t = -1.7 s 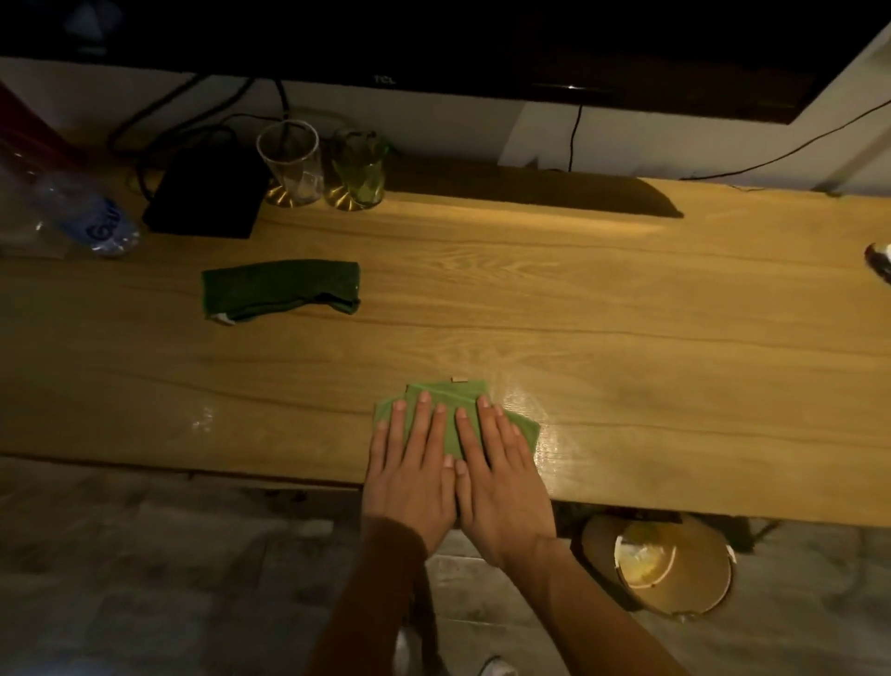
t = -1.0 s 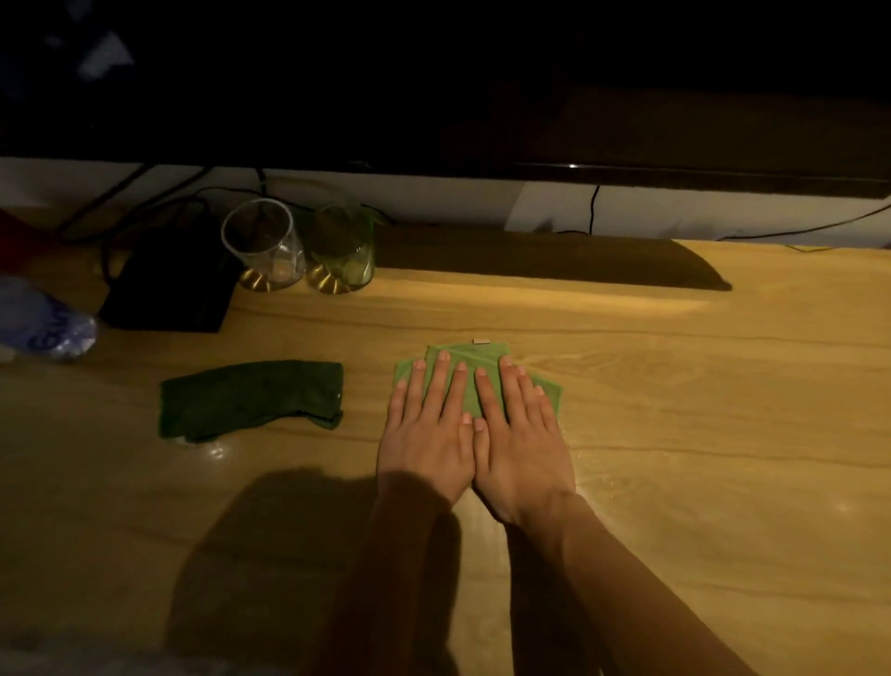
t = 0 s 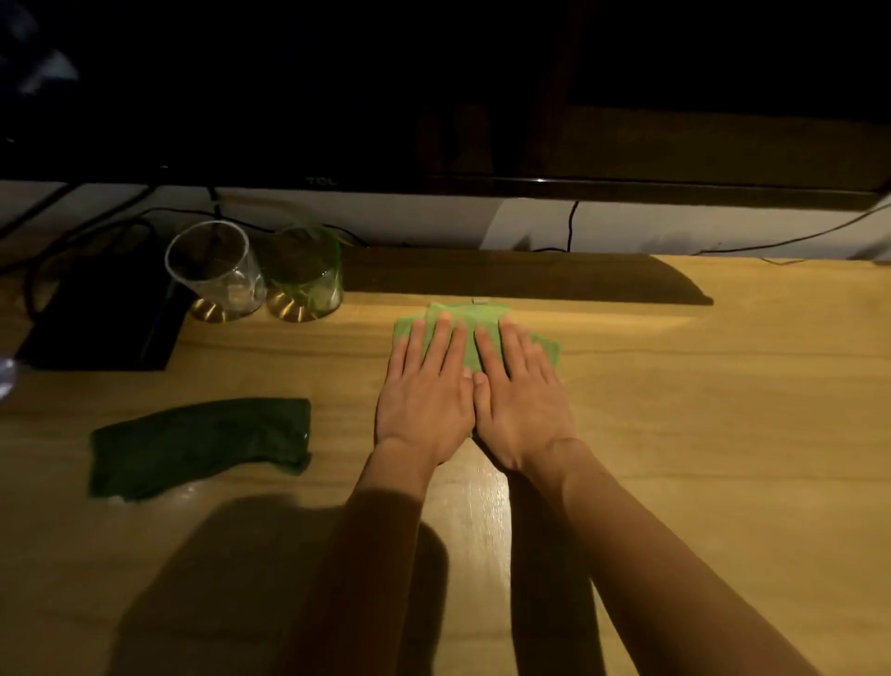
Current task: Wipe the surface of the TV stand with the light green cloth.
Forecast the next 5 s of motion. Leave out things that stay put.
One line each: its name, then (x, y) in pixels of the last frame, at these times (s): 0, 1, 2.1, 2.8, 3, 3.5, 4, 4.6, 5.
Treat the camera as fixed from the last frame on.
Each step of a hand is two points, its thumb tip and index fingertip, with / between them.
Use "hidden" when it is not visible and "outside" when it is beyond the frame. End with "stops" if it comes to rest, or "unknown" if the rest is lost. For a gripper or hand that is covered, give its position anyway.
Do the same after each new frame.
light green cloth: (472, 346) (528, 521) (531, 341) (603, 668) (592, 560) (562, 299) (560, 284) (643, 596) (670, 641)
left hand: (472, 368)/(458, 322) (526, 555)/(506, 485) (529, 363)/(514, 320) outside/(576, 619) (592, 597)/(569, 518) (562, 320)/(542, 293) (561, 309)/(540, 291) (643, 631)/(616, 553) outside/(639, 591)
right hand: (477, 372)/(485, 326) (541, 564)/(545, 490) (539, 367)/(541, 324) outside/(620, 627) (609, 606)/(611, 528) (573, 321)/(569, 292) (571, 307)/(567, 278) (665, 646)/(654, 561) outside/(681, 599)

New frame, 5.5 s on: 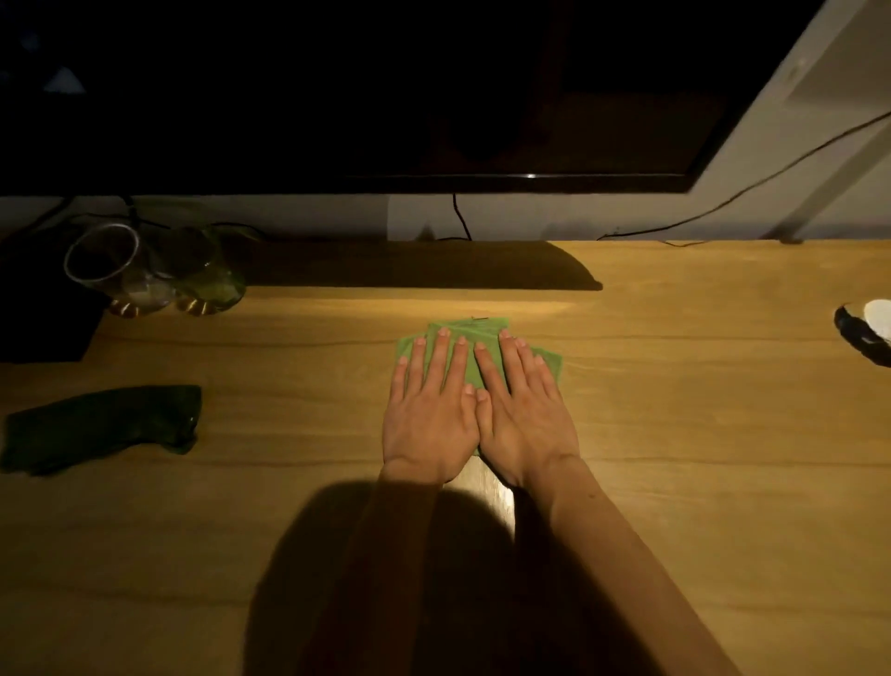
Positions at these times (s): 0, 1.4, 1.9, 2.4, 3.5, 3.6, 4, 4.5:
light green cloth: (472, 364) (518, 557) (529, 543) (511, 289) (549, 548) (559, 602) (568, 598) (543, 320)
left hand: (472, 382)/(458, 336) (515, 592)/(498, 515) (529, 580)/(508, 508) (513, 309)/(497, 280) (541, 574)/(528, 506) (551, 633)/(535, 555) (562, 631)/(544, 551) (542, 335)/(530, 296)
right hand: (482, 388)/(487, 340) (533, 601)/(534, 525) (542, 588)/(547, 516) (521, 310)/(520, 281) (565, 593)/(566, 519) (573, 651)/(574, 571) (583, 647)/(583, 563) (554, 338)/(555, 299)

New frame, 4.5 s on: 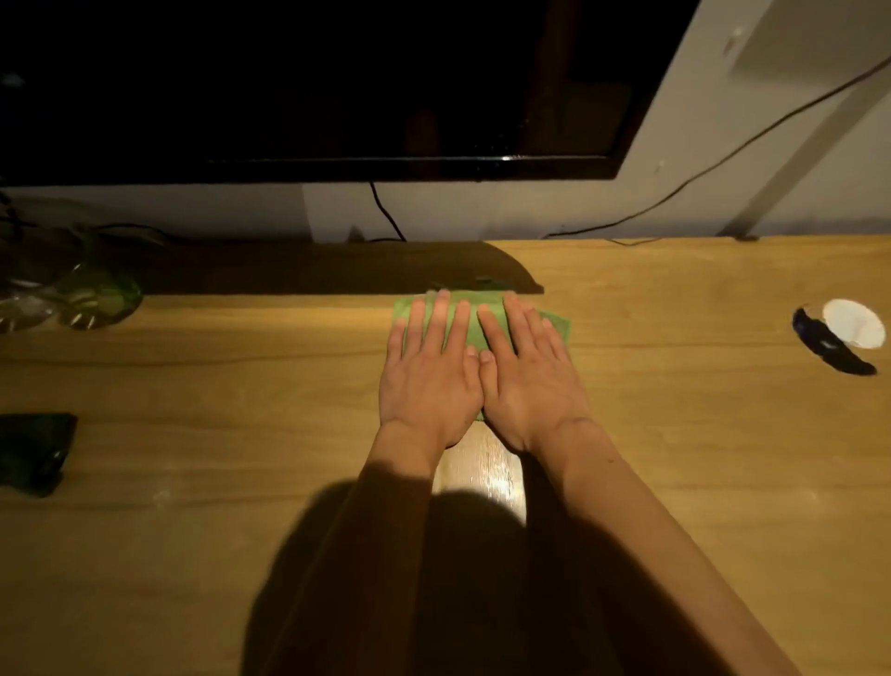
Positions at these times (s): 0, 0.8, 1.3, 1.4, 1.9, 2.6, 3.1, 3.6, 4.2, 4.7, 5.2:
light green cloth: (475, 329) (484, 340) (519, 675) outside (545, 648) (531, 260) (546, 325) (628, 638) (650, 560) (613, 281) (634, 309)
left hand: (472, 346)/(462, 301) (477, 356)/(468, 309) outside/(494, 616) outside outside/(520, 591) (533, 283)/(513, 248) (543, 343)/(527, 299) outside/(595, 582) (650, 598)/(621, 513) (612, 297)/(594, 256) (630, 326)/(613, 282)
right hand: (485, 349)/(488, 304) (492, 362)/(497, 314) outside/(538, 632) outside outside/(563, 603) (540, 279)/(543, 239) (558, 347)/(558, 301) outside/(644, 595) (674, 612)/(665, 523) (627, 300)/(624, 258) (649, 331)/(643, 288)

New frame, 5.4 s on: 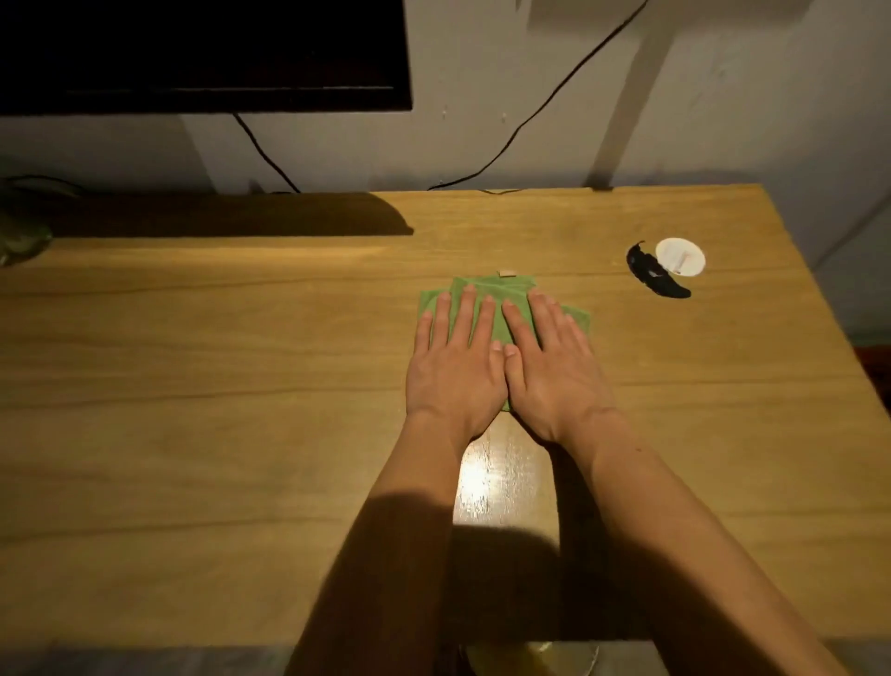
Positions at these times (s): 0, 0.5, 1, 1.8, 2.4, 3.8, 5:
light green cloth: (500, 321) (568, 576) (563, 330) (568, 242) (711, 561) (667, 274) (708, 254)
left hand: (494, 340)/(484, 296) (564, 617)/(543, 528) (558, 346)/(544, 299) (565, 255)/(551, 219) (713, 601)/(674, 515) (659, 293)/(644, 252) (704, 267)/(683, 227)
right hand: (511, 343)/(513, 299) (586, 627)/(584, 539) (578, 350)/(575, 304) (581, 257)/(576, 223) (746, 618)/(718, 521) (683, 293)/(674, 252) (726, 267)/(716, 227)

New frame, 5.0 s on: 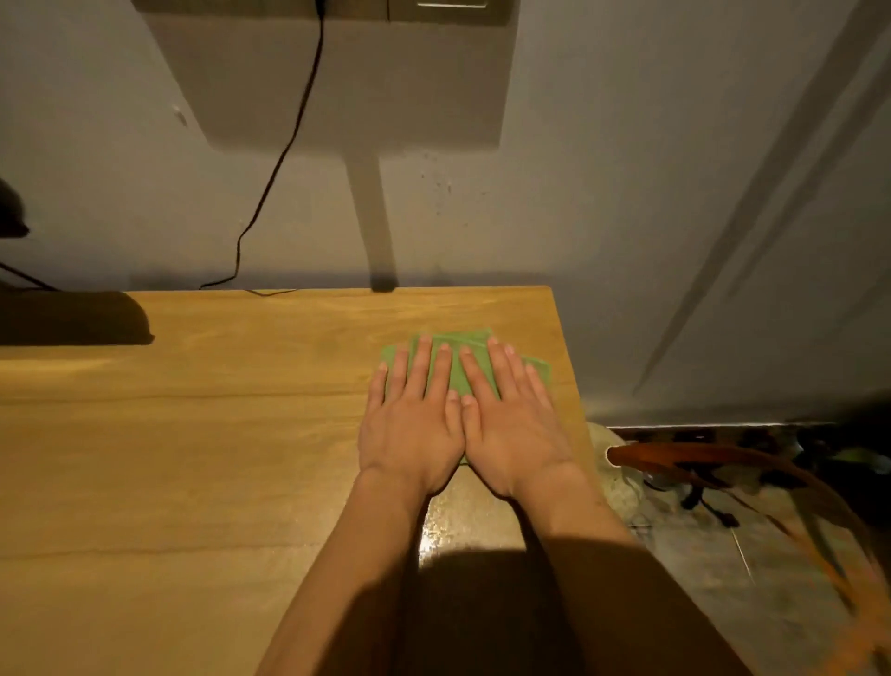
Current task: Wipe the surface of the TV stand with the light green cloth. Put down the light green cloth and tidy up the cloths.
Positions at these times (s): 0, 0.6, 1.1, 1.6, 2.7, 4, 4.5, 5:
light green cloth: (458, 372) (470, 333) (536, 660) (553, 671) (534, 452) outside hidden hidden
left hand: (451, 389)/(440, 340) (463, 349)/(455, 308) outside/(507, 603) outside/(525, 615) (525, 479)/(512, 415) unknown
right hand: (469, 390)/(470, 342) (480, 352)/(481, 312) outside/(551, 612) outside/(573, 622) (548, 484)/(548, 425) outside unknown

